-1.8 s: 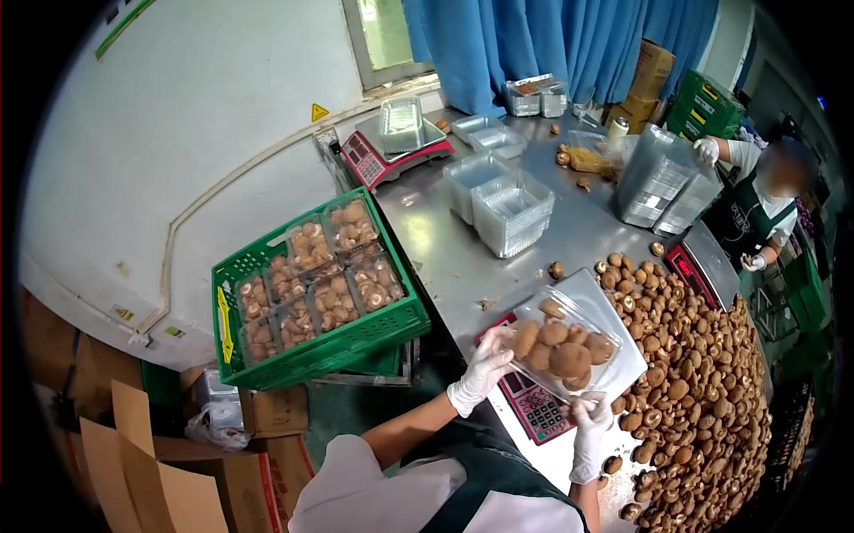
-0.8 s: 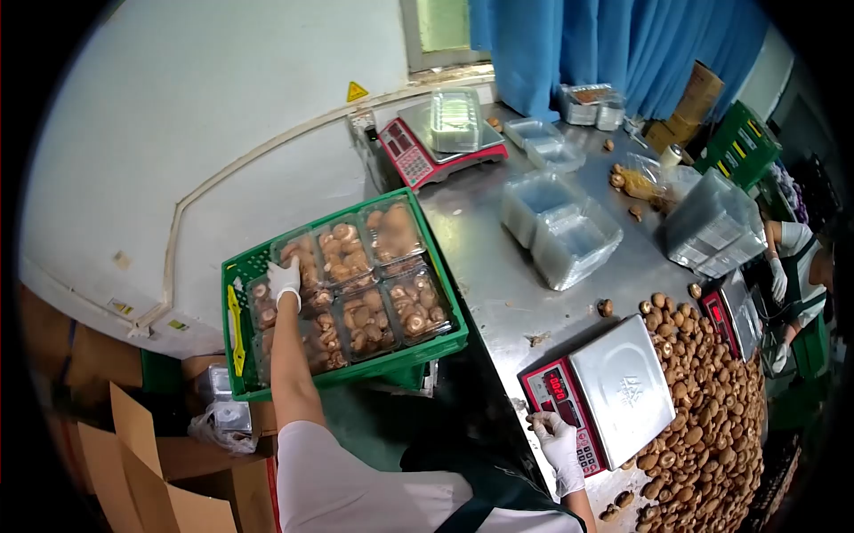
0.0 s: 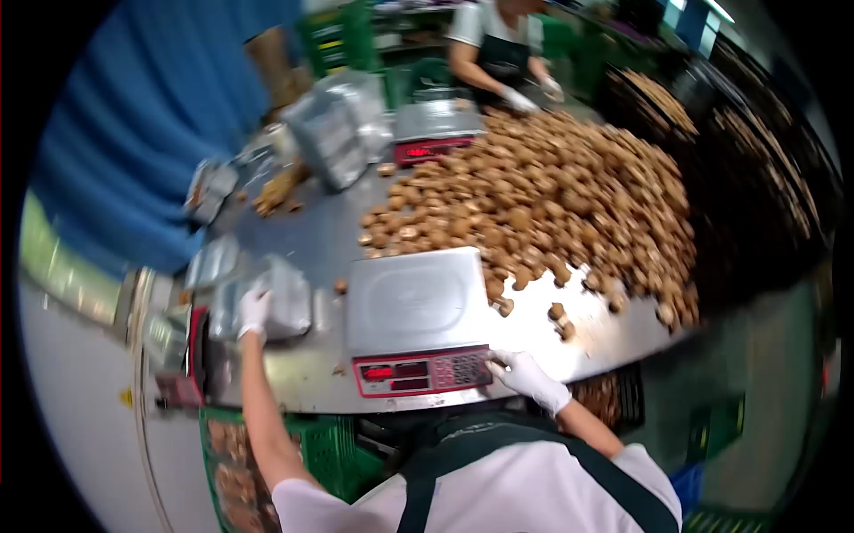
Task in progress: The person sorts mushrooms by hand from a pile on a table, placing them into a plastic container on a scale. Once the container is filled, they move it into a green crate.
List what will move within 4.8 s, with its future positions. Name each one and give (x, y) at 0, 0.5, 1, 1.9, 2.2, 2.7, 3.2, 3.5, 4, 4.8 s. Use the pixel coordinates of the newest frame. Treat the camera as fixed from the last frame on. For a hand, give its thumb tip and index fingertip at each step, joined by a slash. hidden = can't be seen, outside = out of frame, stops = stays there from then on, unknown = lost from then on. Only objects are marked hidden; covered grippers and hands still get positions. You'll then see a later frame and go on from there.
clear plastic clamshell container: hidden (268, 291) (206, 226) (419, 304) stops
left hand: (268, 294)/(268, 292) (255, 286)/(253, 285) (201, 259)/(199, 256) (559, 263)/(550, 232) (597, 253)/(596, 211) (569, 329)/(570, 309) (578, 290)/(572, 257) (563, 313)/(560, 288) (545, 319)/(533, 292) (538, 363)/(532, 326)
right hand: (487, 365)/(486, 360) (543, 344)/(538, 341) (562, 335)/(558, 334) (628, 237)/(638, 222) (606, 242)/(624, 221) (583, 289)/(588, 274) (605, 253)/(609, 239) (571, 312)/(576, 294) (595, 281)/(599, 264) (601, 348)/(610, 315)

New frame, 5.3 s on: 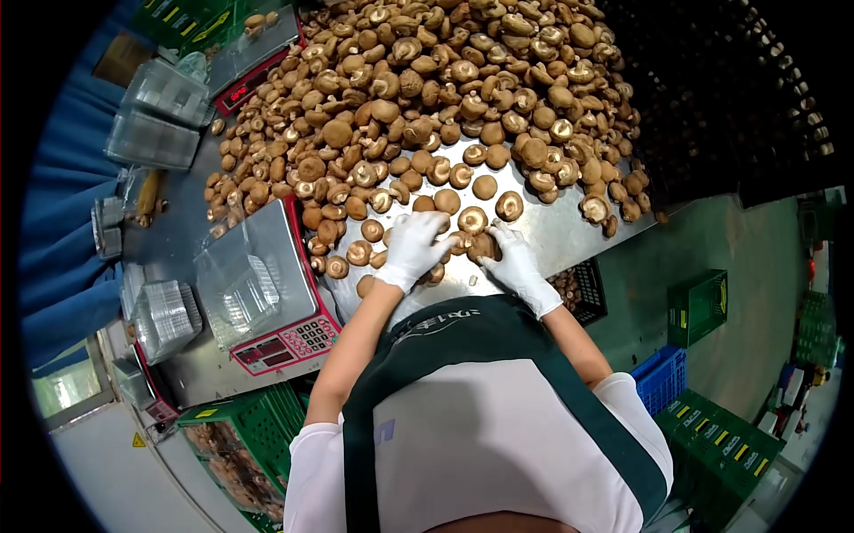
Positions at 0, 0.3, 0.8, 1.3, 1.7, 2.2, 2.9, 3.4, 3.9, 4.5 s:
large brown mushroom: (483, 247) (485, 247) (467, 248) (457, 222) (482, 247) (478, 255) (454, 261) hidden hidden hidden
left hand: (456, 244)/(447, 220) (464, 250)/(458, 238) (448, 249)/(448, 242) (384, 283)/(389, 285) (355, 385)/(347, 374) (390, 295)/(382, 297) (434, 263)/(441, 248) (365, 278)/(350, 262) (425, 296)/(386, 241) (430, 261)/(400, 193)
right hand: (477, 261)/(488, 227) (489, 253)/(497, 227) (457, 264)/(459, 229) (447, 238)/(447, 209) (495, 252)/(501, 225) (471, 271)/(485, 240) (461, 281)/(465, 238) (565, 305)/(566, 293) (470, 274)/(481, 211) (442, 250)/(440, 191)

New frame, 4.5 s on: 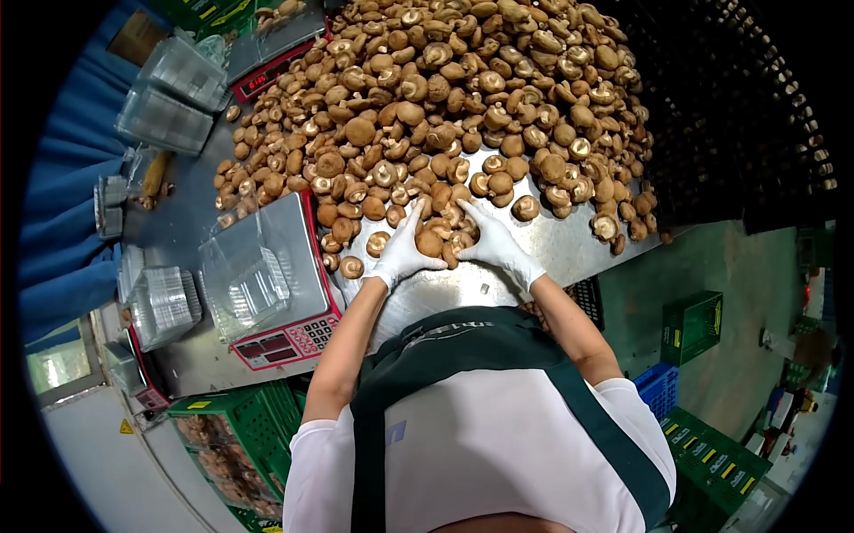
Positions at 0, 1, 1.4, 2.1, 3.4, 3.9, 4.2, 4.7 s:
handful of mushrooms: (443, 229) (422, 213) (308, 235) (242, 297) stops
brown mushroom with pale stem: hidden hidden hidden hidden (286, 252) (316, 267) (533, 282) hidden
left hand: (446, 267)/(420, 197) (430, 242)/(410, 182) (327, 263)/(287, 194) (231, 312)/(202, 286) (224, 287)/(223, 279) (196, 320)/(204, 320) (219, 357)/(215, 343) (237, 296)/(218, 269)
right hand: (458, 257)/(460, 199) (445, 247)/(443, 190) (346, 257)/(325, 191) (322, 265)/(324, 229) (287, 233)/(276, 243) (310, 277)/(310, 250) (526, 272)/(527, 270) (533, 280)/(539, 272)

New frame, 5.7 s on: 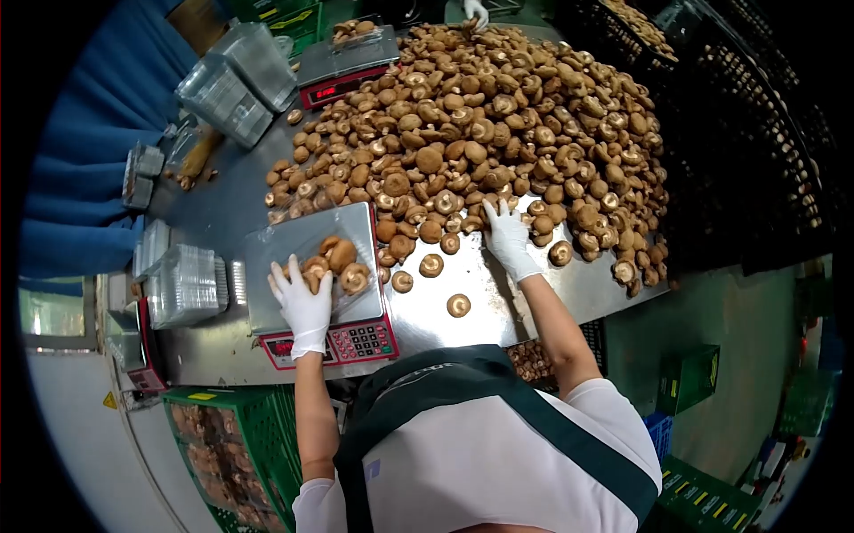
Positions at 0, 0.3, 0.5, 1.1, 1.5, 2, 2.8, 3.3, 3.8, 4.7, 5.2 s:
clear plastic clamshell container: (327, 264) (327, 275) (326, 275) (321, 277) (326, 272) (313, 270) (315, 274) (323, 269) (316, 280) (348, 347) (307, 371)
handful of mushrooms: (334, 265) (328, 276) (327, 276) (316, 281) (326, 277) (326, 277) (326, 277) (326, 277) (328, 275) (355, 342) (318, 365)
left hand: (326, 276)/(292, 257) (294, 282)/(273, 268) (286, 293)/(271, 282) (283, 287)/(268, 273) (236, 265)/(234, 256) (241, 230)/(240, 223) (246, 281)/(236, 271) (245, 233)/(249, 227) (297, 315)/(276, 298) (297, 347)/(287, 334) (250, 396)/(254, 362)
right hand: (488, 232)/(487, 201) (507, 236)/(490, 214) (497, 224)/(495, 210) (325, 281)/(319, 255) (449, 250)/(455, 239) (424, 261)/(425, 251) (363, 209)/(361, 192) (436, 203)/(440, 186) (386, 255)/(388, 238) (386, 301)/(376, 301) (344, 337)/(331, 328)

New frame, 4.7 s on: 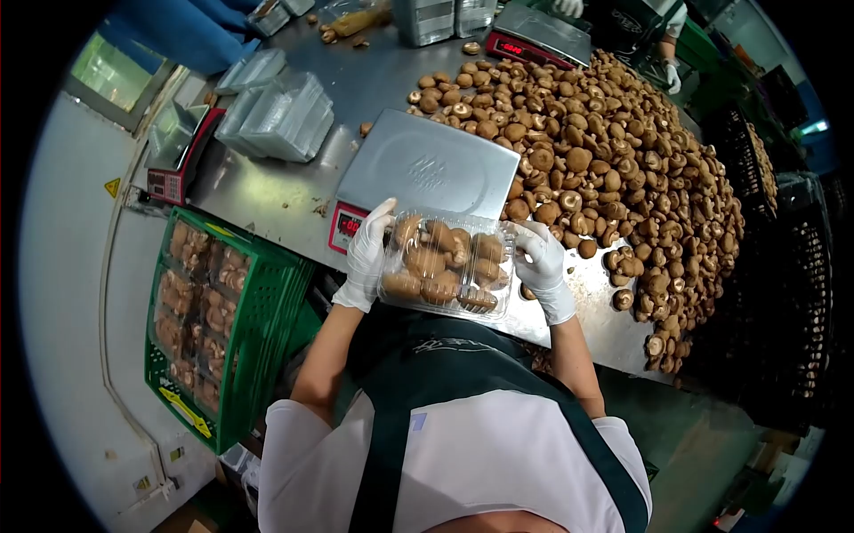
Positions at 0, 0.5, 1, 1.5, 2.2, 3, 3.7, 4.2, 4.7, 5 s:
clear plastic clamshell container: (447, 263) (387, 262) (197, 324) (165, 379) hidden hidden hidden hidden hidden hidden
clear plastic clamshell container: hidden hidden hidden hidden (285, 111) (223, 59) (436, 165) (431, 176) stops
handful of mushrooms: (446, 264) (394, 264) (214, 317) (167, 380) hidden hidden hidden hidden hidden hidden
left hand: (392, 234)/(396, 215) (319, 250)/(343, 220) (190, 335)/(195, 316) (172, 358)/(171, 367) (270, 128)/(262, 116) (200, 66)/(200, 71) (438, 216)/(438, 202) (583, 227)/(587, 187) (540, 255)/(545, 234) (529, 262)/(527, 245)
right hand: (513, 243)/(514, 237) (444, 252)/(442, 236) (319, 318)/(312, 309) (356, 289)/(351, 285) (386, 283)/(389, 278) (471, 296)/(469, 292) (550, 307)/(549, 303) (604, 215)/(619, 198) (601, 252)/(599, 241) (613, 265)/(604, 257)

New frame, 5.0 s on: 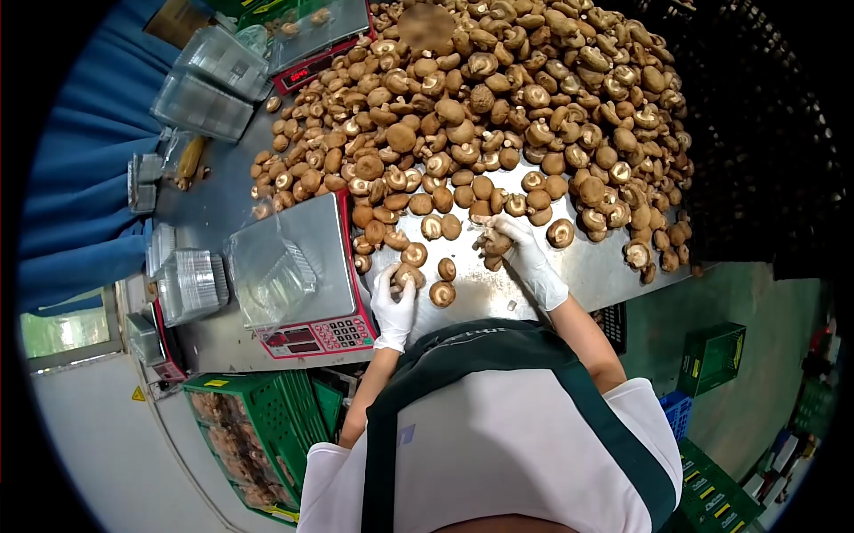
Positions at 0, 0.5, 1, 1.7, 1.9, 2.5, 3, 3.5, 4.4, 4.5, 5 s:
left hand: (410, 280)/(397, 266) (427, 279)/(413, 246) (450, 264)/(443, 232) (438, 230)/(431, 201) (454, 239)/(450, 204) (441, 250)/(423, 212) (442, 286)/(434, 257) (420, 276)/(402, 252) (452, 169)/(454, 157) (451, 171)/(455, 160) (475, 186)/(457, 169)
right hand: (500, 223)/(486, 219) (434, 228)/(432, 220) (504, 226)/(497, 211) (587, 255)/(593, 242) (494, 230)/(509, 194) (512, 240)/(522, 213) (505, 239)/(515, 214) (485, 220)/(484, 206) (467, 208)/(474, 196) (486, 186)/(490, 174) (506, 186)/(515, 190)

